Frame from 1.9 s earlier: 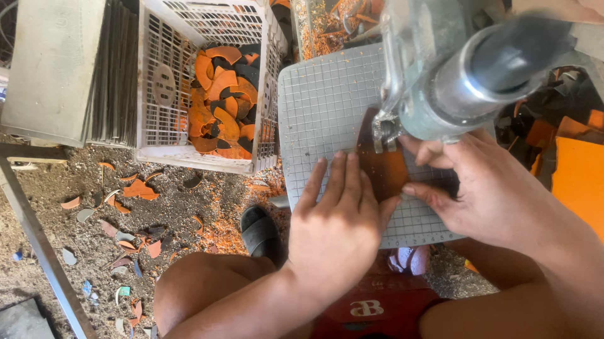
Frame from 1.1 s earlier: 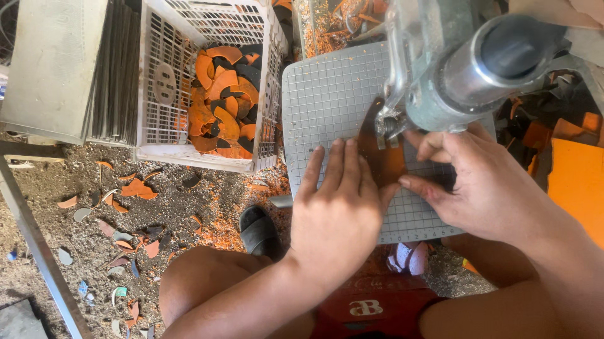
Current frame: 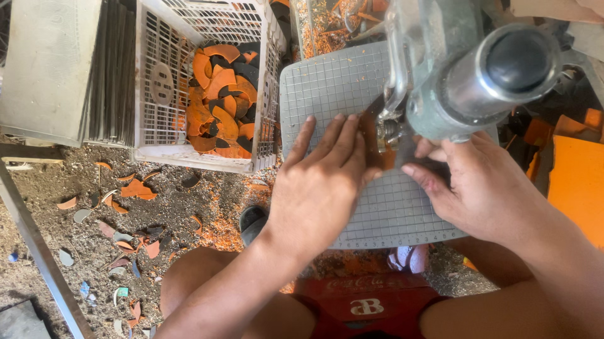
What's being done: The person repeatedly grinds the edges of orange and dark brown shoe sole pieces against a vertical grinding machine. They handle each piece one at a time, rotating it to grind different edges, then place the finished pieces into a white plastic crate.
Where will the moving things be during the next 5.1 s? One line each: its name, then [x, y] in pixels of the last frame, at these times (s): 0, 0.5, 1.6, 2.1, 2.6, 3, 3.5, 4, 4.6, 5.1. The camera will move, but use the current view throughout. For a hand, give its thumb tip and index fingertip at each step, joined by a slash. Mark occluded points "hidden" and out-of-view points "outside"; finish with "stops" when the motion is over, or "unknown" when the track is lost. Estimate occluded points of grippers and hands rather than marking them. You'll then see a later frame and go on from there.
dark brown curved sole piece: [375, 137] [372, 129] [372, 107] [340, 79] [188, 138] stops
orange curved sole piece: hidden hidden hidden hidden hidden hidden hidden [411, 287] [369, 207] [393, 192]
left hand: [375, 175]/[356, 140] [371, 163]/[357, 128] [362, 149]/[367, 126] [316, 117]/[314, 106] [227, 183]/[213, 165] [237, 202]/[215, 171] [245, 205]/[223, 167] [264, 174]/[247, 147] [364, 246]/[345, 201] [392, 225]/[367, 195]
right hand: [410, 173]/[425, 157] [410, 169]/[423, 152] [410, 159]/[421, 156] [450, 147]/[458, 144] [402, 214]/[406, 210] [379, 243]/[382, 236] [381, 256]/[380, 247] [455, 286]/[428, 283] [425, 250]/[414, 219] [440, 250]/[431, 217]

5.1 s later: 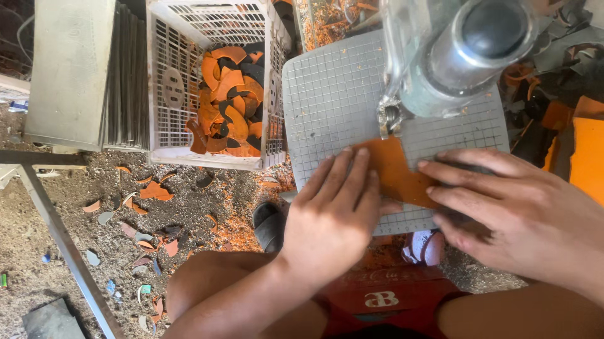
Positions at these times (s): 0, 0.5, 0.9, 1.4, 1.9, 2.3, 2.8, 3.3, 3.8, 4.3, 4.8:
orange curved sole piece: [394, 172] [399, 170] [401, 169] [397, 168] [395, 163] [393, 159] [388, 152] [384, 143] [382, 136] [380, 126] [375, 123]
left hand: [394, 203]/[367, 175] [402, 192]/[377, 176] [405, 187]/[378, 174] [393, 186]/[373, 174] [387, 179]/[367, 173] [380, 173]/[365, 161] [372, 160]/[366, 141] [363, 152]/[361, 130] [359, 142]/[352, 124] [360, 134]/[355, 112] [356, 136]/[348, 90]
right hand: [446, 229]/[435, 197] [453, 213]/[431, 192] [454, 210]/[434, 190] [445, 209]/[424, 188] [437, 203]/[420, 184] [428, 198]/[418, 177] [413, 191]/[406, 171] [391, 183]/[403, 164] [384, 179]/[410, 174] [380, 173]/[406, 171] [383, 176]/[410, 156]

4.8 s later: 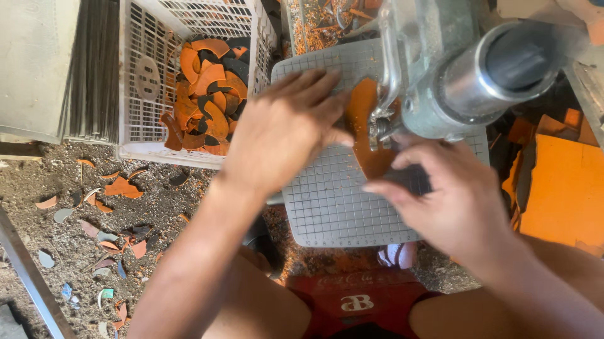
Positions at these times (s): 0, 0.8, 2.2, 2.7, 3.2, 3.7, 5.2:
orange curved sole piece: [365, 129] [367, 118] [363, 106] [365, 99] [321, 73] [225, 104] [225, 104]
left hand: [346, 143]/[340, 95] [377, 172]/[348, 145] [363, 149]/[352, 115] [359, 140]/[364, 95] [291, 125]/[281, 113] [189, 123]/[153, 101] [245, 188]/[229, 158]
right hand: [371, 184]/[399, 164] [395, 163]/[402, 141] [400, 150]/[399, 130] [405, 149]/[397, 121] [401, 166]/[405, 149] unknown

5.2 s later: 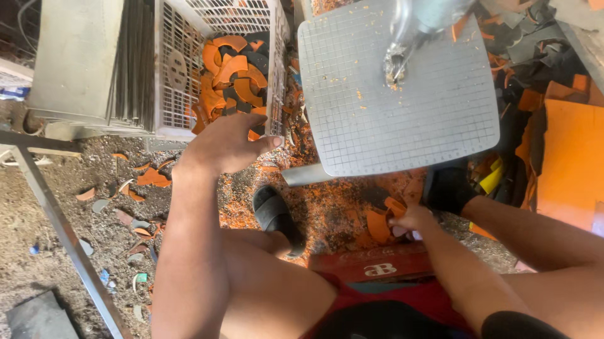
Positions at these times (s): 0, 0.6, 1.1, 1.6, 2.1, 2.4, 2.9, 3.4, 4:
orange curved sole piece: [379, 224] [372, 223] [458, 143] [440, 118] [434, 111] [435, 109] [427, 108] [427, 102] [420, 95]
left hand: [280, 142]/[262, 119] [286, 151]/[266, 127] [375, 196]/[364, 163] [429, 194]/[409, 124] [439, 186]/[404, 118] [458, 179]/[400, 114] [445, 149]/[385, 92] [423, 131]/[384, 72] [402, 100]/[381, 50]
right hand: [387, 222]/[403, 210] [371, 232]/[379, 219] [478, 163]/[478, 135] [486, 162]/[463, 130] [483, 145]/[455, 119] [484, 143]/[457, 115] [464, 154]/[447, 120] [452, 153]/[444, 117] [423, 150]/[427, 118]

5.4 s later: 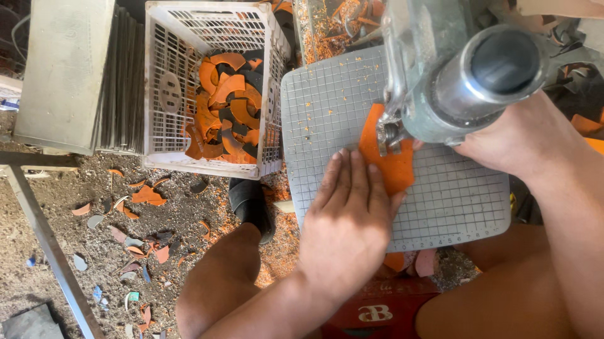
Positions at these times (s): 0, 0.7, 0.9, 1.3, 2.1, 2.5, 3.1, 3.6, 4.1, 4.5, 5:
orange curved sole piece: [387, 158] [383, 146] [382, 145] [379, 139] [376, 118] [374, 105] [348, 90] [223, 91] [216, 99] stops
left hand: [401, 195]/[369, 167] [386, 184]/[365, 149] [381, 177]/[366, 141] [373, 169]/[365, 132] [369, 151]/[370, 114] [350, 139]/[373, 111] [350, 118]/[325, 101] [224, 119]/[200, 104] [225, 165]/[210, 139] [241, 173]/[226, 151] [347, 228]/[343, 206]
right hand: [435, 131]/[438, 112] [445, 129]/[451, 117] [445, 134]/[449, 119] [448, 133]/[451, 115] [441, 126]/[454, 112] [438, 120]/[452, 110] [443, 135]/[454, 134] [439, 148]/[447, 138] [374, 204]/[372, 195] [378, 302]/[364, 293] [477, 211]/[484, 194]

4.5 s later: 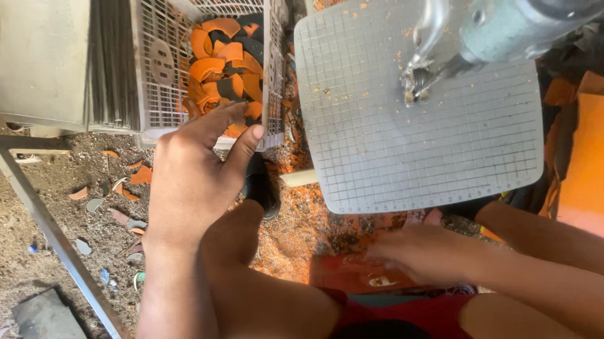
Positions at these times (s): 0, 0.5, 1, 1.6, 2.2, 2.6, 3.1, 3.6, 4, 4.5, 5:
orange curved sole piece: hidden [465, 135] [433, 144] [429, 139] [424, 135] [419, 132] [414, 125] [407, 114] [407, 104] [404, 94] [402, 100]
left hand: [257, 128]/[238, 106] [382, 177]/[376, 154] [418, 189]/[406, 141] [417, 180]/[404, 141] [422, 173]/[396, 136] [463, 201]/[388, 133] [442, 188]/[386, 119] [422, 171]/[377, 102] [417, 154]/[376, 89] [399, 138]/[375, 76] [449, 149]/[409, 130]
right hand: [398, 265]/[382, 258] [504, 161]/[510, 143] [491, 190]/[469, 165] [486, 182]/[460, 158] [472, 176]/[454, 152] [470, 170]/[450, 148] [467, 158]/[445, 137] [449, 166]/[432, 137] [431, 159]/[424, 133] [424, 156]/[418, 127] [452, 81]/[448, 67]

